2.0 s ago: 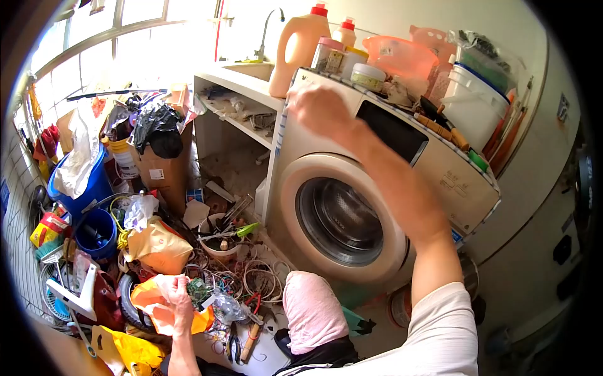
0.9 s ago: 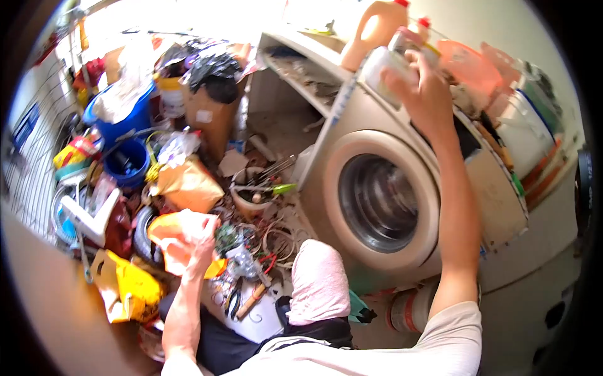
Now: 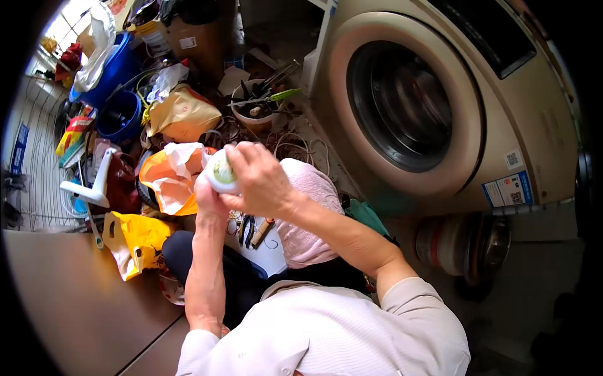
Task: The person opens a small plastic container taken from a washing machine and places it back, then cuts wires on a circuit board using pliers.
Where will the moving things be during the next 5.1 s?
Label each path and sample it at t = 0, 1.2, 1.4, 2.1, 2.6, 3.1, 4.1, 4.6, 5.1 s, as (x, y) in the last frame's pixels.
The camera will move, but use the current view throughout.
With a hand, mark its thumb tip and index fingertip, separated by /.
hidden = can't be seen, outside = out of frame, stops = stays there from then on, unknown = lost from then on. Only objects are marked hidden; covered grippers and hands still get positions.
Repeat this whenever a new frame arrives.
small plastic jar: (217, 176) (206, 178) (210, 187) hidden hidden hidden (227, 189) (236, 190) (231, 188)
white round jar lid: (223, 170) (209, 175) (214, 184) (210, 192) (213, 195) (228, 196) (232, 186) (239, 189) (234, 187)
left hand: (209, 162)/(224, 153) (196, 160)/(207, 156) (202, 168)/(213, 163) (212, 164)/(221, 156) (217, 169)/(225, 159) (218, 171)/(226, 161) (214, 160)/(233, 155) (222, 154)/(237, 145) (215, 152)/(231, 146)
right hand: (228, 191)/(230, 146) (196, 187)/(210, 155) (201, 197)/(211, 166) (211, 200)/(215, 178) (211, 184)/(221, 168) (224, 218)/(217, 195) (230, 218)/(209, 176) (256, 213)/(204, 178) (254, 203)/(202, 174)

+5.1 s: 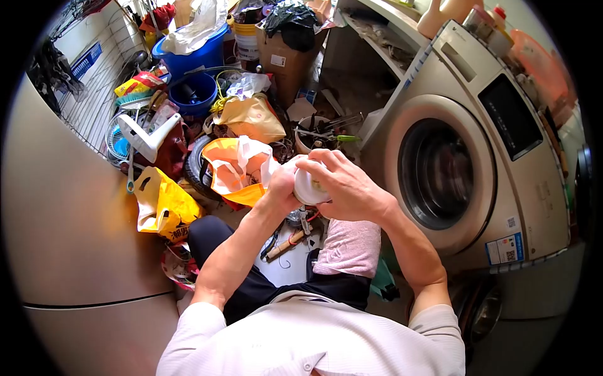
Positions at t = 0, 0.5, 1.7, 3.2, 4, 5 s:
small plastic jar: (304, 187) (307, 183) (451, 45) (512, 61) hidden hidden
white round jar lid: (312, 185) (350, 177) (452, 87) (570, 184) hidden hidden
red and black pliers: hidden hidden hidden hidden (361, 224) (339, 232)
left hand: (302, 155)/(316, 157) (292, 157)/(306, 162) (295, 158)/(300, 165) (298, 177)/(297, 181) (297, 171)/(298, 175) (280, 162)/(284, 165)
right hand: (323, 202)/(301, 163) (357, 188)/(350, 148) (466, 65)/(465, 63) unknown

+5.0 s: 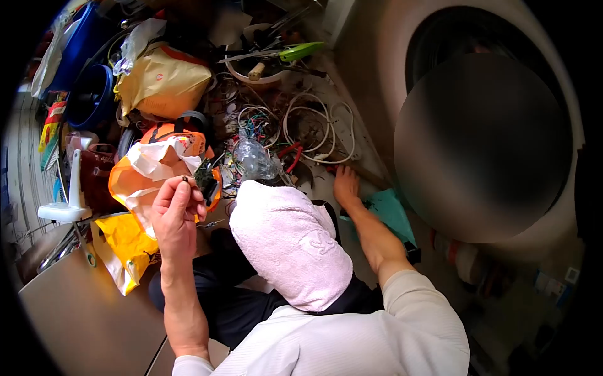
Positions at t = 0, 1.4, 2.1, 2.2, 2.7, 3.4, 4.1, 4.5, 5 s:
red and black pliers: (333, 169) (178, 201) (202, 176) (200, 176) (207, 178) (205, 170) (202, 172) (208, 176) (212, 179)
green circuit board: (205, 180) hidden (157, 205) (160, 201) (160, 199) (166, 195) (161, 195) (161, 190) (168, 188)
left hand: (180, 182)/(189, 180) (124, 222)/(131, 214) (143, 198)/(150, 192) (147, 196)/(154, 190) (151, 195)/(157, 193) (156, 189)/(161, 190) (144, 187)/(149, 186) (148, 191)/(156, 181) (156, 186)/(162, 185)
right hand: (338, 181)/(341, 167) (189, 231)/(186, 214) (213, 197)/(202, 186) (210, 193)/(199, 180) (216, 191)/(201, 177) (225, 175)/(208, 166) (206, 197)/(202, 185) (223, 185)/(207, 173) (230, 186)/(208, 174)

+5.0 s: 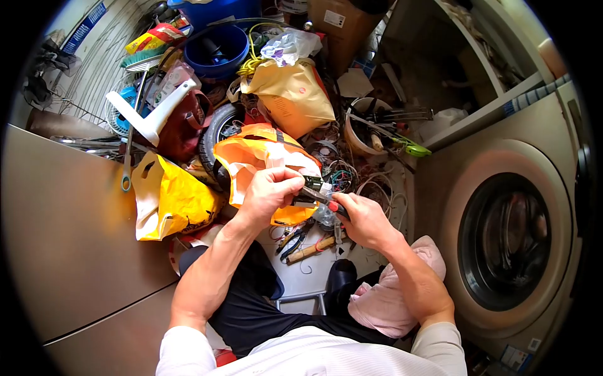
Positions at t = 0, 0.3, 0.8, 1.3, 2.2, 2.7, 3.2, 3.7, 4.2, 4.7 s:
red and black pliers: (329, 203) (338, 194) (349, 170) (374, 167) hidden hidden (362, 181) (349, 184) (357, 184) (361, 181)
green circuit board: (309, 189) (309, 191) hidden hidden hidden hidden hidden hidden hidden (323, 211)
left hand: (301, 180)/(303, 183) (293, 172)/(300, 173) (321, 180)/(324, 184) (323, 184)/(333, 177) (342, 204)/(348, 189) (340, 201)/(348, 185) (325, 198)/(328, 198) (314, 197)/(321, 199) (315, 193)/(317, 203) (283, 162)/(292, 173)
right hand: (344, 216)/(337, 198) (340, 215)/(338, 205) (330, 189)/(332, 182) (353, 182)/(359, 171) unknown

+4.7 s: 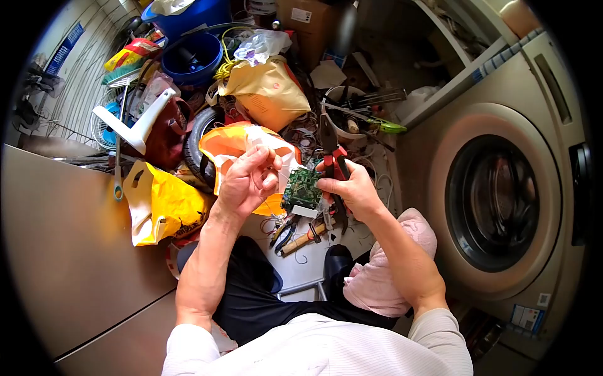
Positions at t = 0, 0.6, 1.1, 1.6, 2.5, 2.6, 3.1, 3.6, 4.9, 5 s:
red and black pliers: (334, 157) (331, 157) (326, 160) (330, 158) (333, 156) (333, 156) (328, 158) (349, 148) (321, 181) (320, 182)
green circuit board: (302, 190) (302, 190) (301, 196) (303, 193) (304, 191) (304, 192) (303, 195) (285, 166) (269, 169) (269, 169)
left hand: (260, 148)/(268, 156) (288, 171)/(283, 161) (298, 178)/(300, 173) (288, 175)/(298, 174) (287, 177)/(300, 174) (288, 178)/(301, 175) (300, 180)/(306, 181) (281, 168)/(284, 154) (270, 169)/(274, 157) (269, 169)/(273, 156)
right hand: (318, 183)/(319, 171) (316, 181)/(319, 173) (311, 185)/(314, 176) (314, 182)/(318, 173) (316, 181)/(320, 171) (317, 181)/(321, 171) (315, 183)/(317, 174) (340, 162)/(333, 164) (328, 196)/(330, 198) (328, 197)/(329, 199)

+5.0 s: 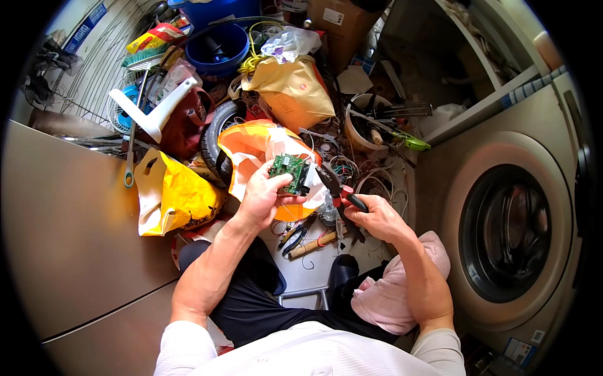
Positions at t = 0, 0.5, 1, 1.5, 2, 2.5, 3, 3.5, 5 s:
red and black pliers: (341, 194) (336, 203) (341, 184) (342, 177) (341, 180) (346, 194) (343, 193) (343, 200) (375, 195)
green circuit board: (290, 175) (285, 166) (285, 163) (296, 173) (301, 175) (314, 185) (311, 183) (302, 184) (282, 172)
left hand: (291, 175)/(296, 162) (284, 170)/(286, 158) (285, 168)/(289, 157) (298, 180)/(301, 161) (295, 182)/(305, 163) (297, 193)/(320, 175) (303, 190)/(319, 171) (306, 187)/(310, 173) (282, 163)/(288, 157)
right hand: (347, 210)/(348, 212) (342, 233)/(327, 215) (348, 205)/(342, 175) (359, 196)/(356, 167) (360, 200)/(353, 171) (354, 208)/(352, 185) (346, 212)/(346, 197) (344, 216)/(347, 205) (350, 205)/(343, 193)

